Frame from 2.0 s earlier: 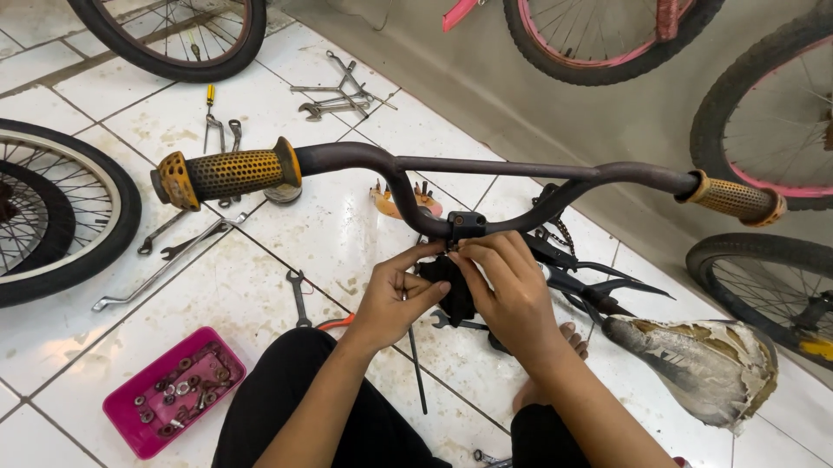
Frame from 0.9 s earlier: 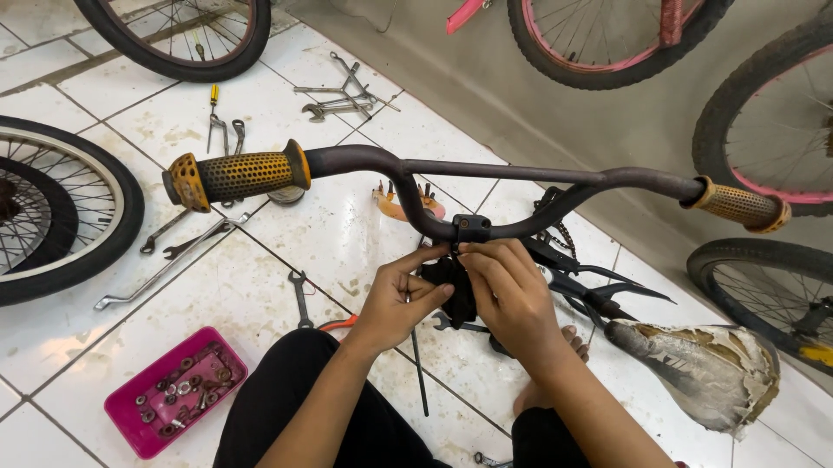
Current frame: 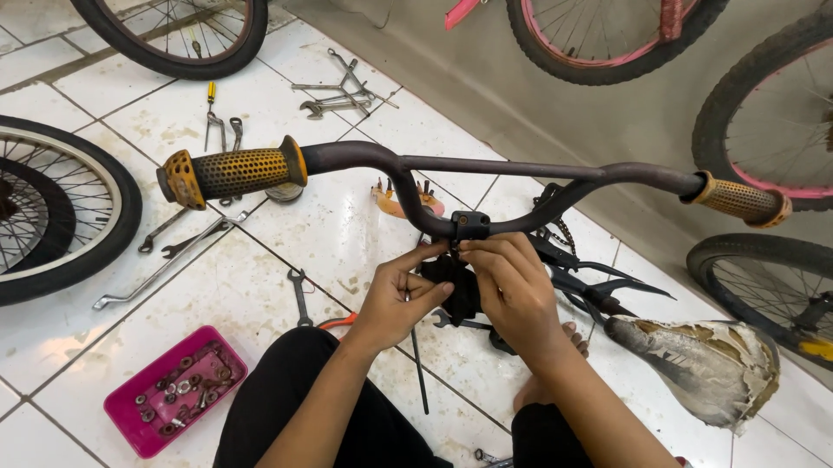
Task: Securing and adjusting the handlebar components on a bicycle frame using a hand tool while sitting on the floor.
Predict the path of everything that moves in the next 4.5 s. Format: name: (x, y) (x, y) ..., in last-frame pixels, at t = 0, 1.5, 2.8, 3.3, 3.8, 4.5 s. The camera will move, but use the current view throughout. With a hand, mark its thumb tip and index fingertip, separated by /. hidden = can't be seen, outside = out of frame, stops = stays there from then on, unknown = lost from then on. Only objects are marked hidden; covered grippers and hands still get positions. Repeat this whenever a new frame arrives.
right hand: (471, 248)/(459, 256) (456, 252)/(455, 253) (450, 257)/(453, 254) (465, 249)/(456, 259) (447, 260)/(456, 251) (462, 244)/(457, 248)

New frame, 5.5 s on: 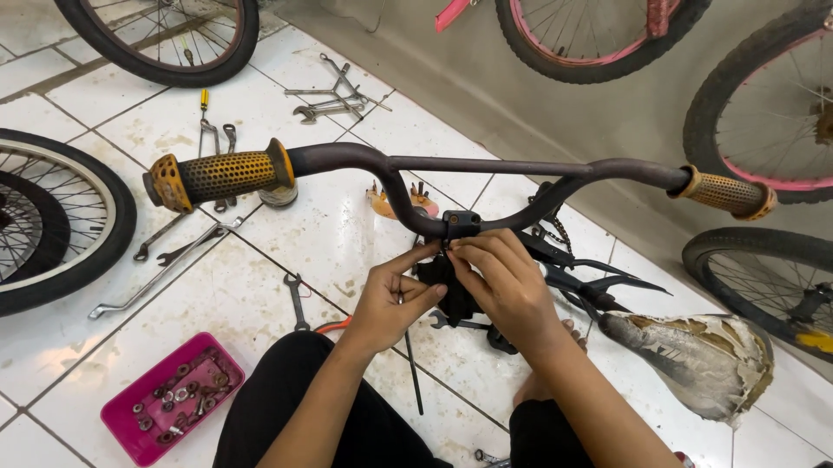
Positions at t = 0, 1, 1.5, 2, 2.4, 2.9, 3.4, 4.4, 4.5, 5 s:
long metal hex key: (410, 347) (409, 345) (422, 339) (459, 283) (516, 260) (532, 244) (529, 221) hidden hidden hidden
left hand: (443, 291)/(444, 246) (444, 291)/(444, 246) (418, 257)/(409, 231) (429, 278)/(424, 243) (439, 278)/(420, 225) (438, 277)/(427, 224) (430, 282)/(408, 216) (431, 280)/(416, 236) (431, 282)/(415, 232) (423, 286)/(414, 227)
right hand: (450, 251)/(450, 251) (451, 249)/(454, 247) (407, 324)/(421, 313) (456, 294)/(447, 283) (495, 254)/(476, 242) (489, 250)/(460, 248) (480, 243)/(460, 252) (466, 267)/(460, 248) (463, 267)/(457, 250) (452, 264)/(453, 251)

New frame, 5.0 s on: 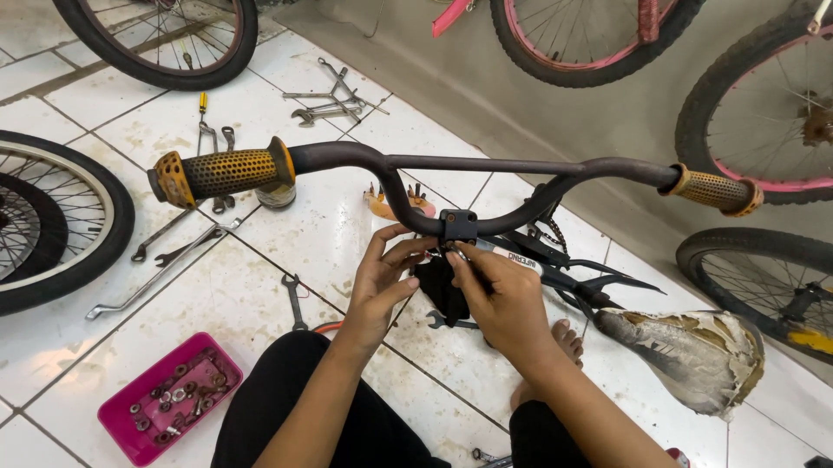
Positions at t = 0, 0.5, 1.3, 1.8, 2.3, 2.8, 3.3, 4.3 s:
long metal hex key: hidden hidden (515, 243) (517, 235) (496, 242) (475, 248) (454, 255) (461, 255)
right hand: (450, 260)/(450, 247) (455, 262)/(452, 252) (473, 250)/(453, 246) (478, 245)/(459, 246) (454, 263)/(451, 247) (454, 261)/(453, 246) (454, 267)/(449, 267) (456, 275)/(454, 264)

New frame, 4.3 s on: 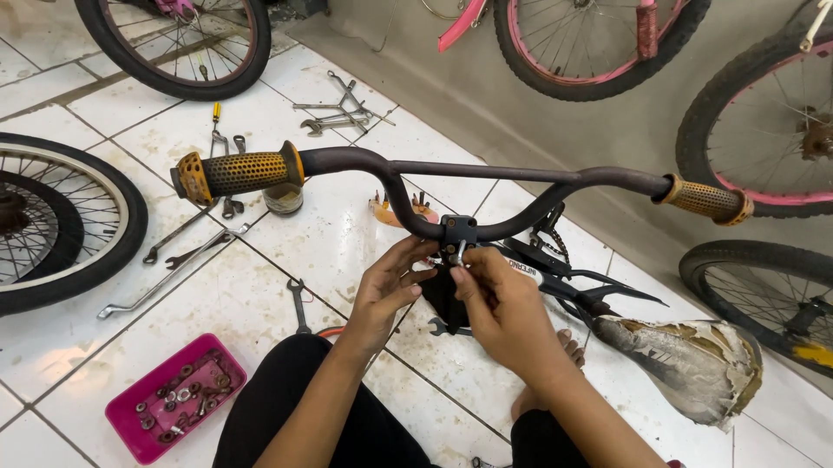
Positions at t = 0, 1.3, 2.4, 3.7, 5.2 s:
long metal hex key: (461, 256) (518, 254) (515, 262) hidden (521, 239)
left hand: (423, 291)/(422, 233) (418, 298)/(423, 233) (420, 294)/(423, 233) (417, 307)/(425, 233) (414, 299)/(422, 232)
right hand: (456, 275)/(454, 265) (489, 259)/(458, 256) (496, 257)/(475, 252) (471, 266)/(461, 267) (487, 258)/(457, 252)

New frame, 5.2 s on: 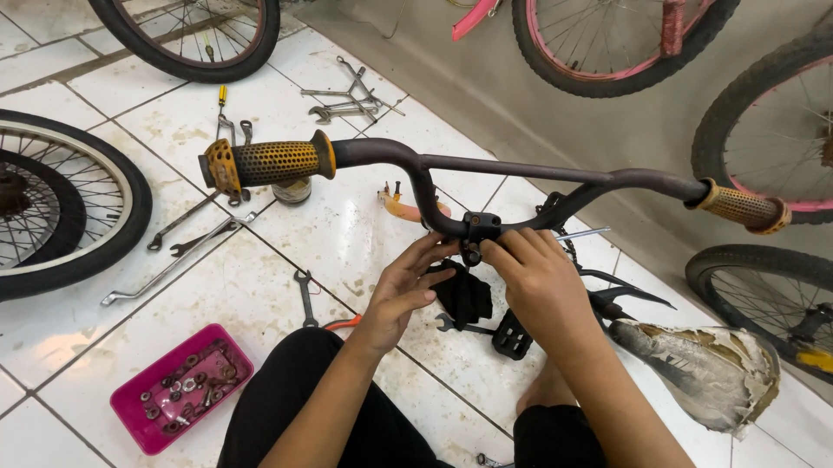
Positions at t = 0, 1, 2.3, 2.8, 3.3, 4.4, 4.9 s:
long metal hex key: (547, 239) hidden (544, 228) (481, 253) (503, 251) (543, 255) (545, 256)
left hand: (437, 297)/(445, 229) (433, 297)/(443, 229) (434, 303)/(446, 233) (429, 306)/(448, 234) (431, 300)/(448, 235) (458, 301)/(450, 236) (438, 310)/(452, 233)
right hand: (509, 257)/(479, 251) (482, 262)/(478, 267) (508, 254)/(483, 255) (477, 258)/(464, 277) (515, 263)/(500, 249) (505, 266)/(484, 260) (487, 265)/(486, 274)

